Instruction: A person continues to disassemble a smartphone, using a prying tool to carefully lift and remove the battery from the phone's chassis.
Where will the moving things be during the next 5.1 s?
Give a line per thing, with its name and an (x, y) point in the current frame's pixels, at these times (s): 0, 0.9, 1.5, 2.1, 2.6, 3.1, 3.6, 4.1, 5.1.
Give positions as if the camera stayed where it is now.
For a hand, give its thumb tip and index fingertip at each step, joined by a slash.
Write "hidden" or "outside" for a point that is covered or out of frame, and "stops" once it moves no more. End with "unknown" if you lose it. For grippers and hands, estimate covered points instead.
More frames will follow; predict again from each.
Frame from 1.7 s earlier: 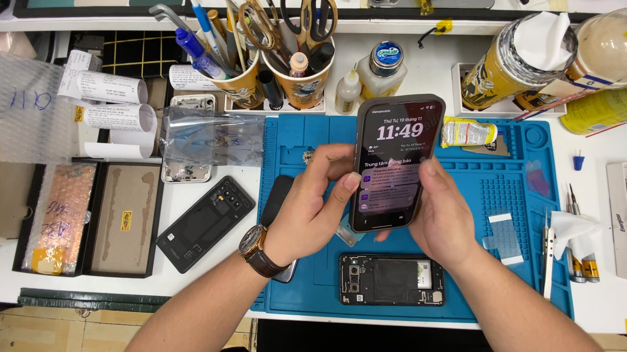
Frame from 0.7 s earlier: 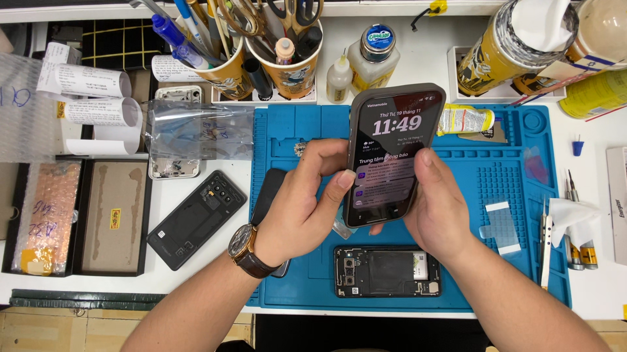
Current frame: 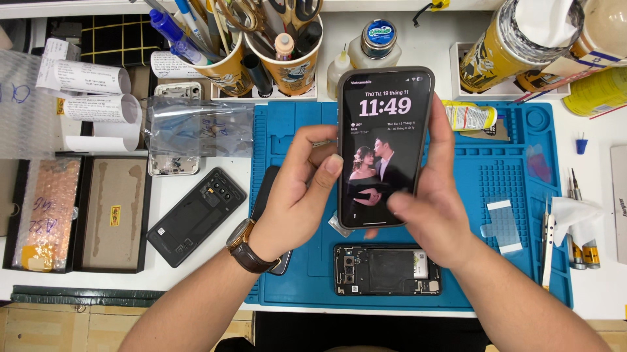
smartphone in dark case with lit screen: (383, 147) (370, 148) (378, 140) (386, 139) (388, 142) (387, 142) (386, 144) (379, 147) (376, 142)
left hand: (334, 161)/(342, 137) (328, 158)/(328, 143) (335, 167)/(332, 131) (348, 193)/(335, 117) (362, 215)/(332, 104) (345, 217)/(333, 106) (344, 219)/(336, 107) (329, 167)/(328, 120) (330, 162)/(328, 116)
right hand: (395, 193)/(435, 93) (374, 205)/(425, 101) (381, 193)/(434, 96) (388, 201)/(444, 95) (373, 199)/(449, 95) (382, 196)/(451, 101) (390, 201)/(449, 99) (383, 203)/(439, 100) (377, 210)/(434, 100)

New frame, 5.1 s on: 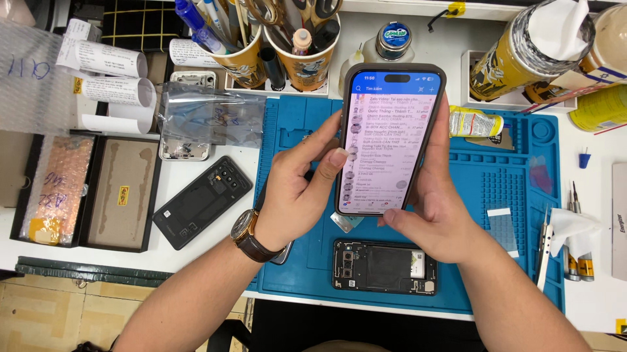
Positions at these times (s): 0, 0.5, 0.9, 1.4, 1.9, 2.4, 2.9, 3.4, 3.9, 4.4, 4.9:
smartphone in dark case with lit screen: (388, 140) (389, 142) (371, 150) (381, 146) (383, 144) (382, 144) (379, 146) (375, 146) (377, 147) (396, 135) (397, 137)
left hand: (342, 155)/(343, 111) (342, 154)/(346, 114) (332, 139)/(337, 143) (335, 146)/(354, 119) (337, 148)/(348, 109) (335, 148)/(348, 111) (333, 148)/(349, 113) (334, 148)/(349, 119) (340, 151)/(349, 122) (361, 199)/(352, 103) (375, 208)/(348, 103)
right hand: (383, 206)/(446, 103) (378, 197)/(442, 99) (372, 203)/(422, 105) (387, 194)/(435, 101) (391, 177)/(435, 99) (392, 183)/(434, 100) (380, 194)/(435, 104) (381, 196)/(427, 104) (390, 196)/(429, 102) (391, 189)/(459, 98) (399, 180)/(459, 100)

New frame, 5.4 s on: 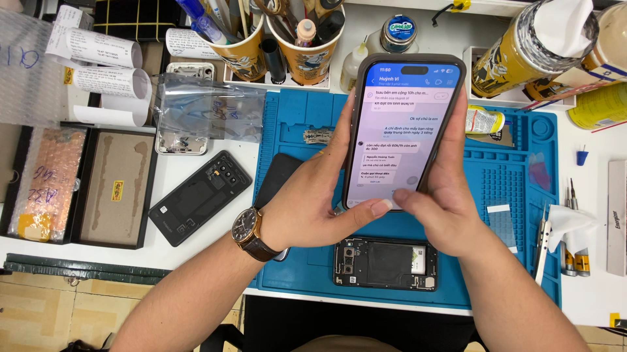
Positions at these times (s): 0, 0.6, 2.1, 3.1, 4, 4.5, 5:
left hand: (384, 204)/(349, 96) (384, 202)/(347, 94) (383, 199)/(348, 98) (386, 213)/(349, 100) stops
right hand: (398, 182)/(463, 94) (395, 183)/(459, 95) (396, 178)/(457, 95) (415, 165)/(458, 94) (423, 172)/(457, 92) (410, 168)/(458, 95) (413, 166)/(458, 94)

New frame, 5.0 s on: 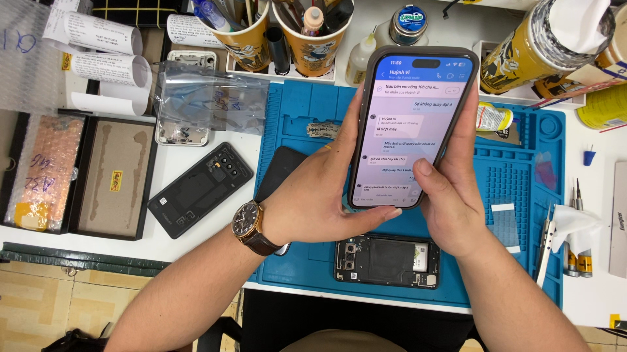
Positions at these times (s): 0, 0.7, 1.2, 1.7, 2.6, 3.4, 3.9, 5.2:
right hand: (422, 161)/(470, 88) (420, 168)/(472, 89) (420, 166)/(471, 90) (405, 175)/(472, 92) (408, 175)/(472, 90) (401, 180)/(467, 93) (416, 169)/(466, 93) (436, 170)/(467, 87)

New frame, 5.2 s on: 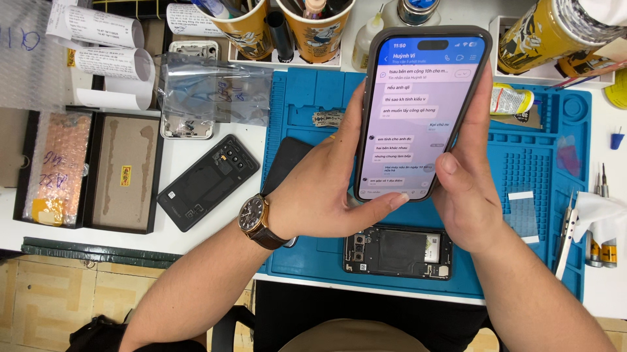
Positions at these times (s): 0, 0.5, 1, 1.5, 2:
left hand: (401, 200)/(362, 85) (400, 199)/(362, 85) (396, 181)/(362, 82) (379, 155)/(358, 75) (374, 170)/(361, 81)

